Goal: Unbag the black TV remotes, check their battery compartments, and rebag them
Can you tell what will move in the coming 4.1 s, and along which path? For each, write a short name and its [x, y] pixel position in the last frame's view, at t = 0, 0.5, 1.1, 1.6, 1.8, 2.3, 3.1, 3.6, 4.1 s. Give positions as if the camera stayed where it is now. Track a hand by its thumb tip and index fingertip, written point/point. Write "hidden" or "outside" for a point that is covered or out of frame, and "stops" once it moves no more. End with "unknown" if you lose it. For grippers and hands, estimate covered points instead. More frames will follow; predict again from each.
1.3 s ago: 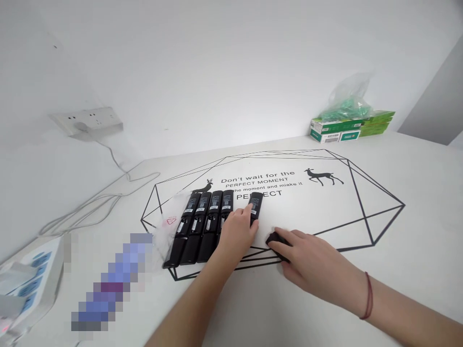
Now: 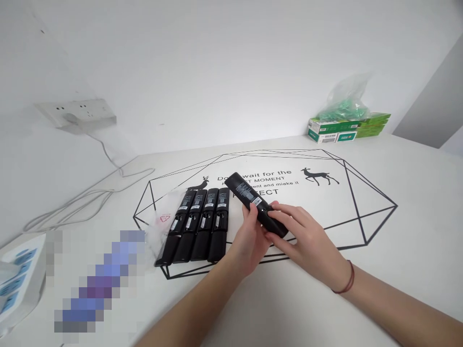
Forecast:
black TV remote: [252, 202] [255, 205] [257, 206] [256, 206] [256, 208] [270, 208] [268, 215] [265, 224] [267, 223]
black battery cover: [275, 225] [265, 227] [265, 227] [265, 227] [263, 229] hidden hidden hidden hidden
clear plastic sleeve bag: hidden hidden hidden hidden hidden hidden [156, 207] [214, 195] [215, 198]
left hand: [253, 200]/[264, 196] [250, 198]/[272, 203] [255, 200]/[270, 203] [254, 200]/[267, 201] [253, 203]/[266, 202] [259, 205]/[259, 198] [156, 194]/[155, 196] [203, 187]/[203, 184] [194, 190]/[193, 187]
right hand: [275, 232]/[267, 215] [271, 239]/[261, 220] [271, 237]/[262, 219] [272, 238]/[262, 218] [271, 242]/[261, 217] [268, 230]/[267, 214] [270, 230]/[268, 221] [274, 239]/[267, 228] [276, 237]/[269, 226]

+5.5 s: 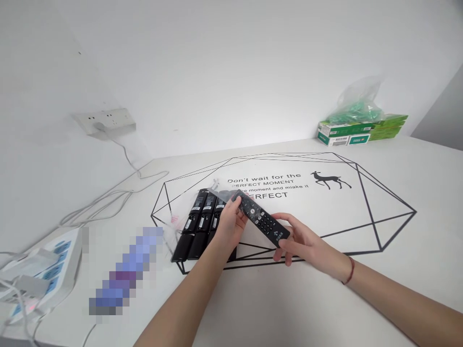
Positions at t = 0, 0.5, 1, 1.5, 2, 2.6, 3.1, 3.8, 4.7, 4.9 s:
black TV remote: [260, 219] [261, 208] [253, 204] [251, 202] [253, 203] [251, 203] [247, 202] [261, 208] [259, 198] [261, 201]
clear plastic sleeve bag: [233, 200] [258, 205] [251, 202] [249, 201] [251, 202] [249, 202] [247, 202] [261, 208] [265, 205] [265, 206]
left hand: [244, 197]/[246, 194] [267, 206]/[267, 205] [262, 203]/[254, 193] [261, 202]/[249, 190] [263, 203]/[252, 192] [260, 202]/[250, 191] [255, 199]/[250, 192] [265, 205]/[267, 204] [276, 214]/[276, 210] [273, 214]/[274, 214]
right hand: [279, 240]/[272, 219] [278, 234]/[279, 219] [280, 226]/[287, 225] [280, 224]/[279, 221] [283, 221]/[286, 227] [284, 217]/[284, 225] [285, 215]/[288, 227] [279, 227]/[281, 220] [289, 224]/[277, 211] [285, 250]/[272, 223]

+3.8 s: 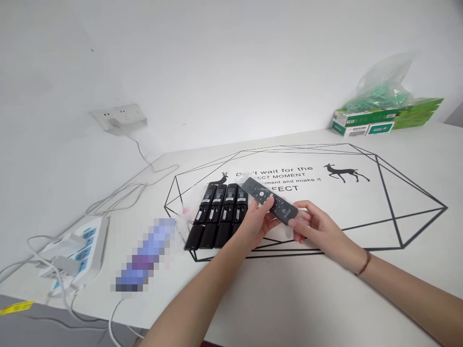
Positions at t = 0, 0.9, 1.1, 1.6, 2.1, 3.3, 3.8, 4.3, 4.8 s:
black TV remote: [269, 200] [268, 190] [270, 193] [275, 196] [286, 203] [308, 256] [308, 257] [308, 260] [310, 260]
clear plastic sleeve bag: [269, 200] [274, 197] [274, 198] [279, 202] [286, 205] [308, 251] [308, 251] [308, 255] [311, 257]
left hand: [274, 197]/[275, 197] [285, 206]/[285, 202] [282, 206]/[283, 206] [289, 211]/[287, 214] [290, 212]/[296, 222] [291, 208]/[283, 208] [290, 206]/[283, 206] [288, 206]/[286, 208] [288, 209]/[288, 214]
right hand: [289, 219]/[290, 213] [299, 217]/[287, 203] [295, 242]/[282, 215] [294, 224]/[290, 223] [299, 226]/[288, 211] [312, 201]/[292, 196] [307, 206]/[296, 205] [305, 206]/[291, 200] [308, 207]/[296, 214]

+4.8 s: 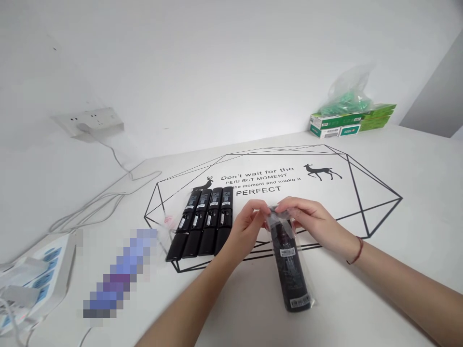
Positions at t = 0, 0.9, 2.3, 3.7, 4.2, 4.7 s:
black TV remote: [289, 260] [285, 254] [286, 248] [363, 161] [354, 166] [359, 171]
clear plastic sleeve bag: [289, 257] [286, 254] [287, 248] [360, 161] [353, 166] [359, 171]
left hand: [268, 212]/[269, 216] [281, 224]/[267, 217] [278, 225]/[270, 198] [273, 218]/[275, 211] [276, 224]/[278, 218] [225, 204]/[225, 208]
right hand: [286, 209]/[276, 216] [285, 222]/[275, 213] [285, 205]/[279, 201] [354, 172]/[360, 167] [358, 178]/[352, 171] [314, 183]/[310, 181]

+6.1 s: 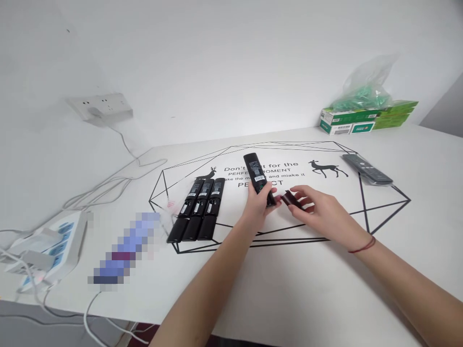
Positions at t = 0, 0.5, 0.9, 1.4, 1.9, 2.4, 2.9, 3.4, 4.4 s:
black TV remote: [259, 179] [271, 184] [273, 186] [269, 186] [270, 188] [285, 197] [288, 199] [287, 200] [289, 196]
black battery cover: [292, 200] [291, 203] [285, 205] [278, 204] [277, 206] hidden hidden hidden hidden
right hand: [291, 207]/[287, 197] [288, 207]/[285, 200] [284, 211]/[285, 203] [287, 212]/[277, 200] [285, 215]/[276, 199] [278, 213]/[273, 196] [277, 217]/[276, 199] [277, 217]/[276, 197] [277, 215]/[278, 203]

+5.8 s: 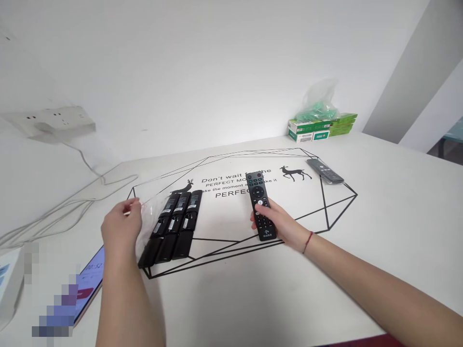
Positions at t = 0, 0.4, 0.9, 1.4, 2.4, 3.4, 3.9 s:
black TV remote: [261, 205] [263, 206] [254, 223] [252, 228] [252, 231] [257, 227] [260, 229]
clear plastic sleeve bag: [147, 216] [216, 186] [202, 191] [200, 193] [202, 190] [216, 184] [226, 187]
left hand: [144, 206]/[144, 205] [202, 184]/[207, 186] [192, 190]/[191, 192] [193, 191]/[184, 190] [202, 188]/[200, 187] [236, 196]/[238, 188] [235, 195]/[241, 190]
right hand: [255, 208]/[256, 211] [263, 194]/[256, 211] [253, 234]/[255, 231] [254, 239]/[255, 237] [251, 242]/[253, 239] [250, 227]/[252, 227] [253, 217]/[253, 231]

